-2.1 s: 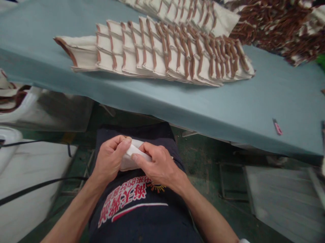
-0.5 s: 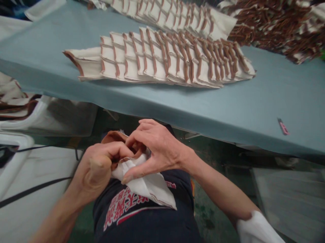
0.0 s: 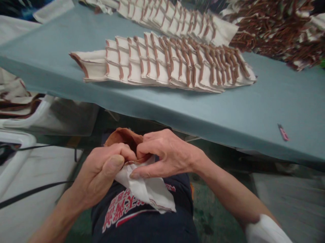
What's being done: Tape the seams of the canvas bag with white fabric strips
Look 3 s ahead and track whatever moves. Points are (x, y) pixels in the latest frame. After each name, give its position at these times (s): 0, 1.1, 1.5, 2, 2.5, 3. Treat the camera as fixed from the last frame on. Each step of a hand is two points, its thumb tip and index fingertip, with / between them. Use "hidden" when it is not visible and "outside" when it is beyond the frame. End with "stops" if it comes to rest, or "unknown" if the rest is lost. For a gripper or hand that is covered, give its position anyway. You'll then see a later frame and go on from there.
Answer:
cream canvas bag with brown lining: (138, 169) (141, 172) (139, 165) (139, 170) (142, 168) (150, 176)
white fabric strip: (140, 186) (150, 189) (150, 188) (145, 189) (150, 197) (156, 195)
left hand: (126, 152)/(131, 171) (131, 168)/(144, 162) (136, 165)/(135, 180) (139, 165)/(131, 179) (137, 175)/(124, 191) (147, 172)/(138, 188)
right hand: (126, 178)/(147, 165) (142, 167)/(146, 168) (152, 170)/(151, 173) (142, 170)/(145, 172) (149, 177)/(145, 184) (148, 186)/(152, 179)

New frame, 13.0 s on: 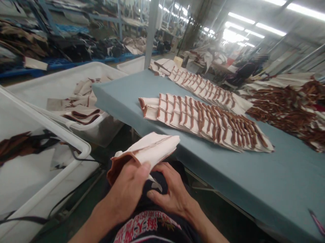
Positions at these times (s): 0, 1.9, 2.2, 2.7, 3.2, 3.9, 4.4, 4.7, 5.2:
cream canvas bag with brown lining: (145, 154) (161, 197) (158, 195) (150, 169) (154, 181) (158, 193) (160, 188) (166, 186) (161, 183)
white fabric strip: hidden (175, 185) (176, 180) (169, 176) (164, 168) (157, 158) (165, 156) (167, 156) (166, 158)
left hand: (153, 163)/(161, 156) (160, 147)/(156, 175) (163, 176)/(153, 180) (155, 171)/(147, 180) (153, 161)/(143, 173) (159, 186)/(149, 193) (156, 166)/(166, 178) (163, 169)/(163, 185) (163, 170)/(155, 183)
right hand: (148, 191)/(150, 176) (165, 162)/(164, 177) (163, 162)/(162, 176) (168, 166)/(166, 182) unknown

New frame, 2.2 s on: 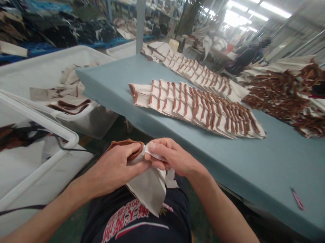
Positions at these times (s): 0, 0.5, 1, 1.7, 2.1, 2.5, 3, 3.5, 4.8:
cream canvas bag with brown lining: (145, 179) (137, 155) (141, 166) (140, 176) (143, 171) (150, 169) (146, 167) (134, 158) hidden
white fabric strip: (160, 162) (152, 159) (147, 151) (140, 141) (150, 139) (152, 139) (153, 143) (148, 135) (151, 143)
left hand: (149, 161)/(141, 166) (142, 157)/(133, 165) (141, 147)/(130, 159) (143, 169)/(133, 177) (140, 150)/(152, 162) (148, 152)/(149, 169) (149, 155)/(142, 168) (143, 153)/(138, 169) (115, 133)/(121, 140)
right hand: (144, 144)/(147, 160) (149, 147)/(151, 166) unknown

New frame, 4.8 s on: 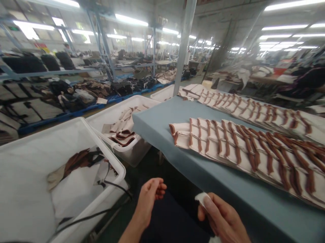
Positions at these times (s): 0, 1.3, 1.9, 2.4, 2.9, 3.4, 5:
white fabric strip: (203, 201) outside (258, 242) outside outside (222, 236) (231, 189)
cream canvas bag with brown lining: (181, 135) (181, 135) (181, 135) (181, 135) (181, 135) (181, 135) (162, 138)
right hand: (203, 193)/(201, 219) (255, 206)/(239, 209) (267, 233)/(239, 225) outside outside (222, 229)/(221, 241) (232, 176)/(226, 184)

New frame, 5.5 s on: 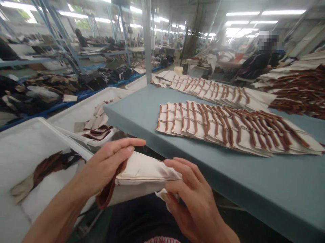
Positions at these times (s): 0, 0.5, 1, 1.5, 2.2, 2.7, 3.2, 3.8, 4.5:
white fabric strip: (162, 196) (177, 197) (184, 208) (180, 208) (165, 215) (165, 214) (167, 211) (166, 212) (173, 215)
cream canvas bag with brown lining: (140, 177) (168, 196) (172, 202) (167, 202) (156, 189) (164, 193) (164, 194) (161, 187) (163, 192)
left hand: (136, 148)/(141, 145) (142, 164)/(143, 167) (163, 193)/(166, 195) (155, 184)/(159, 188) (164, 190)/(166, 194) (167, 194)/(167, 200) unknown
right hand: (167, 186)/(165, 193) (179, 193)/(178, 202) (186, 206)/(185, 214) (181, 205)/(180, 211) (166, 213)/(164, 220) (168, 212)/(165, 219) (169, 204)/(168, 210) (168, 209)/(167, 218) (174, 210)/(172, 216)

